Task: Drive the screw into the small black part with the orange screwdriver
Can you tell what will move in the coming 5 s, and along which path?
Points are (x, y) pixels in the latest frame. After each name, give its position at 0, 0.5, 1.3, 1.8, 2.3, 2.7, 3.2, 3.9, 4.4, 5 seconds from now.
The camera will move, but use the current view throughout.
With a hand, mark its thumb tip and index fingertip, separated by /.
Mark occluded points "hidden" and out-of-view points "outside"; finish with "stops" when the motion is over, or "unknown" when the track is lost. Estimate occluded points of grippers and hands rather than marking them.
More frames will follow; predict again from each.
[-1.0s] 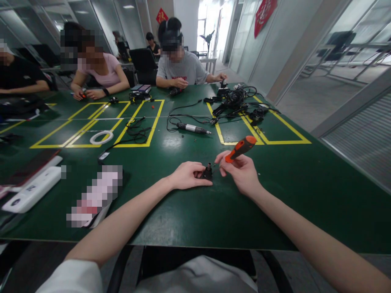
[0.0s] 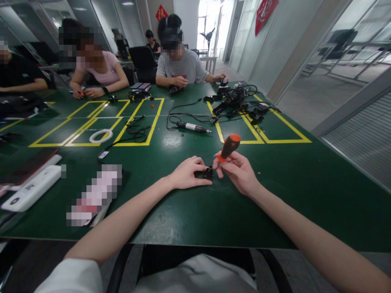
right hand: (219, 163)/(216, 159) (218, 164)/(218, 162) (219, 159)/(215, 161) (218, 161)/(215, 162) (218, 161)/(215, 163) (220, 160)/(215, 165) (216, 165)/(215, 168) (217, 164)/(214, 161) (215, 166)/(215, 164) (216, 160)/(218, 163)

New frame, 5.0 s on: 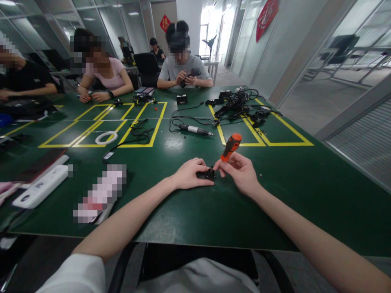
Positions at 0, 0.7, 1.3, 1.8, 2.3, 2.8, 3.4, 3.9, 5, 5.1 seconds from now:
orange and black screwdriver: (227, 153) (230, 152) (229, 148) (231, 151) (234, 149) (238, 154) (237, 152) (236, 149) stops
left hand: (214, 186)/(210, 178) (217, 188)/(213, 177) (217, 187)/(212, 177) (217, 187)/(212, 178) (217, 187)/(211, 179) (217, 188)/(208, 181) (217, 185)/(206, 181) (218, 187)/(206, 181) (218, 185)/(203, 181) (217, 185)/(203, 181)
right hand: (218, 162)/(220, 164) (220, 163)/(218, 164) (222, 160)/(218, 160) (222, 163)/(221, 161) (224, 158)/(221, 159) (218, 164)/(222, 166) (225, 162)/(221, 162) (226, 159)/(222, 158) (224, 158)/(226, 159) (223, 159)/(225, 161)

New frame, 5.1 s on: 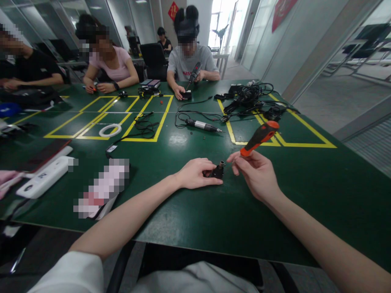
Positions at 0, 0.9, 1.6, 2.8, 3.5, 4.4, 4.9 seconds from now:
orange and black screwdriver: (250, 146) (263, 143) (248, 187) (248, 142) (239, 144) (237, 150) (229, 153)
small black part: (215, 172) (213, 166) (217, 167) (206, 162) (206, 162) (208, 167) (207, 166)
left hand: (224, 185)/(208, 180) (222, 175)/(206, 176) (216, 168)/(208, 177) (209, 171)/(213, 153) (210, 172)/(211, 162) (215, 179)/(205, 169) (215, 177)/(207, 169)
right hand: (234, 158)/(235, 160) (241, 151)/(236, 156) (217, 172)/(226, 178) (236, 149)/(233, 156) (235, 154)/(231, 166) (223, 158)/(218, 165) (219, 161)/(214, 168)

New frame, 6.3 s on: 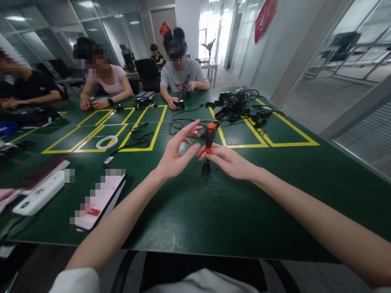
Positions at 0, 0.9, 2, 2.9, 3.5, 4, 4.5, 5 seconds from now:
left hand: (199, 145)/(201, 121) (212, 143)/(226, 139) (216, 139)/(226, 138) (212, 145)/(229, 137) (226, 145)/(231, 153) (213, 130)/(213, 135) (215, 126)/(212, 135) (221, 121)/(214, 137)
right hand: (204, 155)/(199, 164) (207, 177)/(199, 162) (214, 177)/(213, 177) (209, 175)/(206, 169) (209, 175)/(207, 172) (209, 175)/(205, 170) stops

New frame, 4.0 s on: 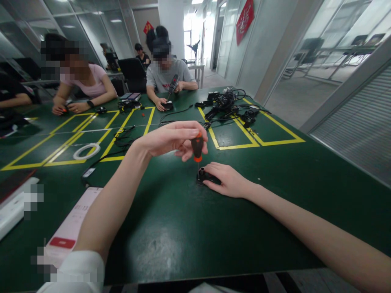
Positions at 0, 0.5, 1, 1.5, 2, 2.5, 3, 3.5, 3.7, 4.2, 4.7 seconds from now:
orange and black screwdriver: (197, 152) (199, 152) (201, 150) (198, 152) (200, 153) (198, 152) (198, 143) (198, 150) stops
left hand: (205, 137)/(205, 141) (206, 131)/(204, 140) (213, 127)/(206, 142) (218, 139)/(208, 151) (208, 138)/(216, 141) (214, 137)/(205, 134) (212, 143)/(204, 143) (202, 149)/(216, 142) (203, 145)/(218, 144) stops

